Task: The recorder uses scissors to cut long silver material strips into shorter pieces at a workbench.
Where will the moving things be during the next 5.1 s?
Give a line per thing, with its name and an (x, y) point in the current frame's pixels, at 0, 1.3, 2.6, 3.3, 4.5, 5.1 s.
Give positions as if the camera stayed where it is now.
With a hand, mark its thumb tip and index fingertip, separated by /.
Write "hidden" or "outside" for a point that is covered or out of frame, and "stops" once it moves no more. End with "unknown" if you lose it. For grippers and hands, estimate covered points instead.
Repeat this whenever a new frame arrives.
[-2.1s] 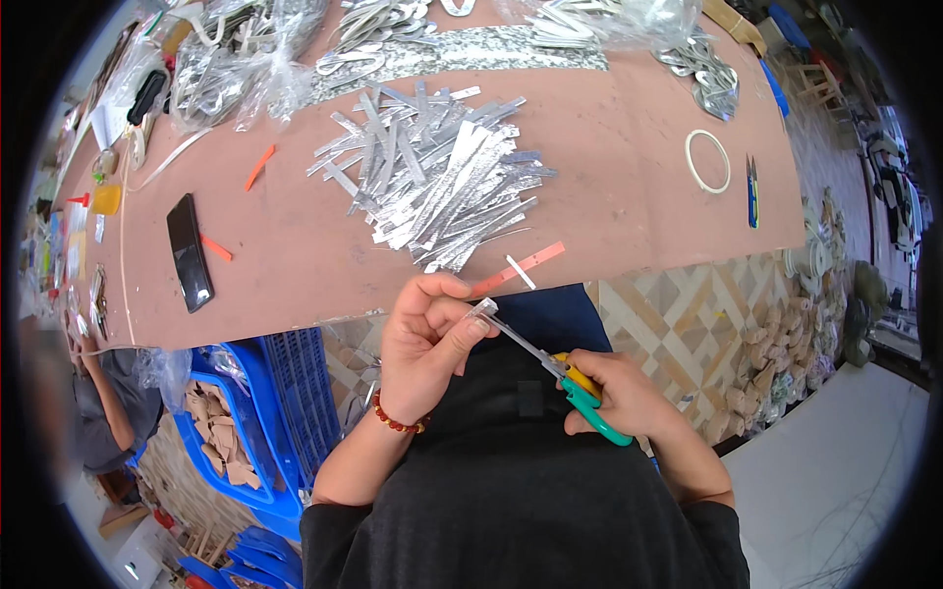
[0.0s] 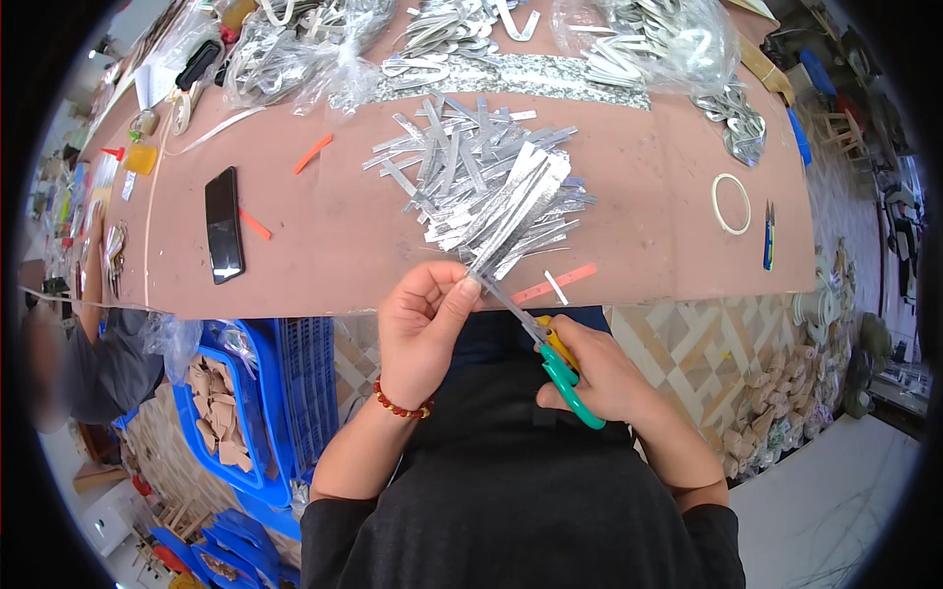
scissors with green and yellow handles: (539, 334) (610, 385) (617, 367) (544, 334) (671, 224) (644, 181)
bundle of long silver strips: (480, 265) (535, 327) (530, 308) (486, 267) (503, 376) (539, 359)
left hand: (468, 287)/(472, 276) (512, 362)/(513, 344) (498, 328)/(495, 323) (472, 288)/(475, 280) (493, 385)/(499, 345) (538, 373)/(540, 339)
right hand: (530, 403)/(556, 351) (597, 433)/(610, 418) (609, 399)/(602, 409) (533, 405)/(560, 353) (679, 270)/(690, 249) (647, 232)/(669, 212)

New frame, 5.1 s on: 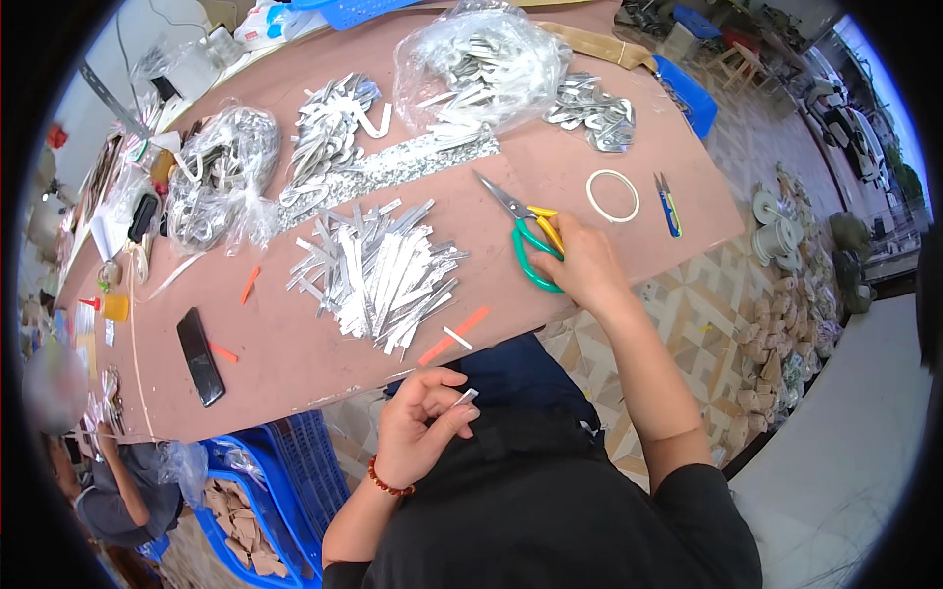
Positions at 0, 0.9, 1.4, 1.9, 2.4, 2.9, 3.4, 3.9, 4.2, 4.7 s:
scissors with green and yellow handles: (523, 215) (529, 398) (525, 405) (586, 354) (557, 412) (544, 391) (544, 391) (553, 390) (556, 387) (451, 365)
bundle of long silver strips: (464, 399) (436, 374) (437, 378) (453, 406) (477, 389) (462, 359) (457, 357) (457, 358) (456, 351) (379, 328)
left hand: (467, 411)/(459, 382) (442, 386)/(419, 380) (440, 393)/(425, 380) (354, 552)/(358, 547) (434, 405)/(463, 396) (430, 393)/(429, 393) (425, 387)/(422, 384) (431, 385)/(427, 383) (429, 382)/(428, 379) (379, 341)/(383, 337)
right hand: (541, 258)/(556, 232) (547, 454)/(551, 405) (541, 451)/(550, 410) (584, 398)/(585, 386) (560, 466)/(568, 419) (547, 429)/(548, 426) (542, 424)/(543, 431) (551, 424)/(547, 429) (549, 429)/(548, 416) (459, 419)/(472, 378)

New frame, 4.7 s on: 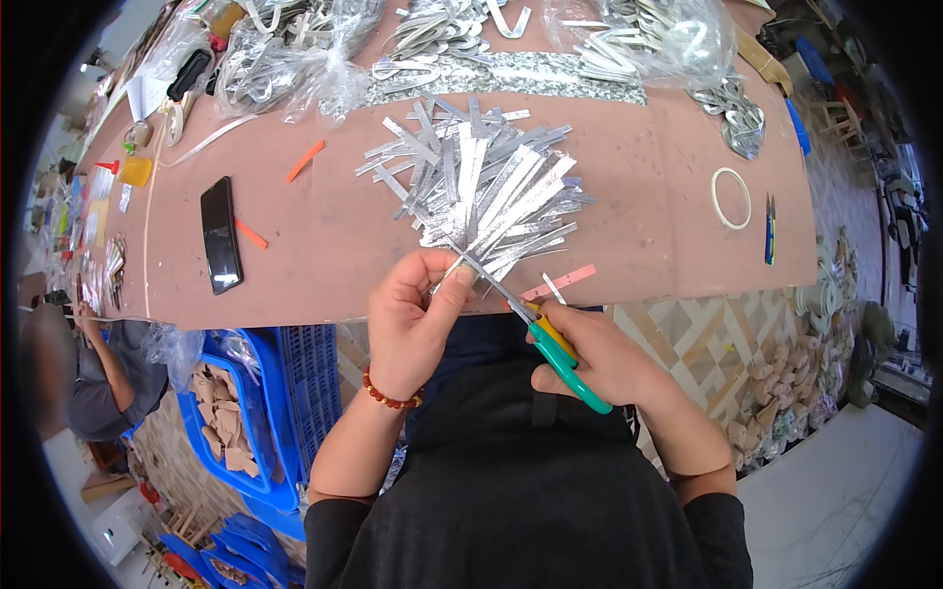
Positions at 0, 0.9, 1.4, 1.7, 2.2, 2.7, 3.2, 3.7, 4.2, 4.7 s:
scissors with green and yellow handles: (530, 318) (583, 384) (624, 366) (615, 364) (618, 363) (643, 361) (537, 324) (542, 338) (594, 317) hidden
bundle of long silver strips: (466, 256) (520, 316) (542, 310) (536, 312) (535, 312) (538, 285) (472, 266) (446, 271) (526, 363) (604, 390)
left hand: (462, 272)/(467, 267) (520, 331)/(515, 297) (501, 344)/(498, 345) (498, 333)/(491, 335) (500, 334)/(496, 331) (488, 321)/(494, 326) (466, 283)/(472, 290) (444, 282)/(460, 284) (516, 378)/(524, 339) (314, 381)/(315, 378)
right hand: (526, 383)/(546, 338) (576, 436)/(600, 402) (610, 400)/(613, 406) (606, 401)/(611, 406) (610, 399)/(612, 405) (622, 419)/(623, 385) (533, 398)/(555, 337) (545, 394)/(577, 366) (550, 358)/(561, 330) unknown

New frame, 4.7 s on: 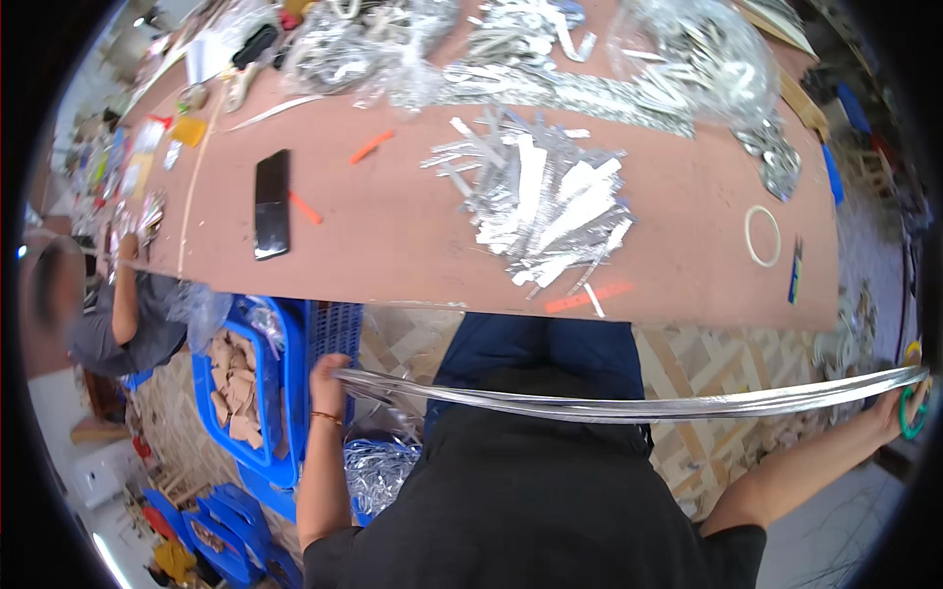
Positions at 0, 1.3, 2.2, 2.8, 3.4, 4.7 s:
scissors with green and yellow handles: hidden (665, 306) (651, 314) (642, 349) (641, 382) (633, 378)
bundle of long silver strips: (619, 411) (583, 336) (552, 352) (559, 374) (558, 337) (566, 322)
left hand: (335, 367)/(338, 364) (575, 352)/(571, 363) (536, 366)/(549, 327) (545, 374)/(552, 371) (545, 345)/(554, 347) (528, 342)/(523, 337)

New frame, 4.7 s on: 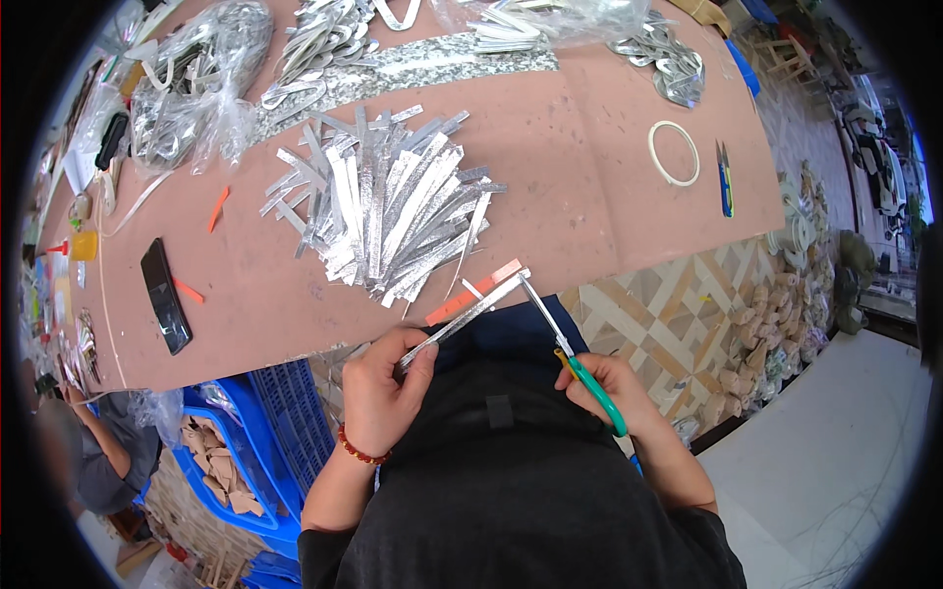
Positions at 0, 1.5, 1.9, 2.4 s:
scissors with green and yellow handles: (566, 349) (442, 312) (523, 355) (567, 363)
bundle of long silver strips: (466, 317) (356, 275) (392, 329) (474, 326)
left hand: (431, 351)/(424, 346) (352, 287)/(360, 283) (390, 340)/(382, 299) (446, 370)/(444, 357)
right hand: (563, 388)/(563, 390) (445, 373)/(474, 347) (528, 428)/(538, 376) (561, 417)/(571, 410)

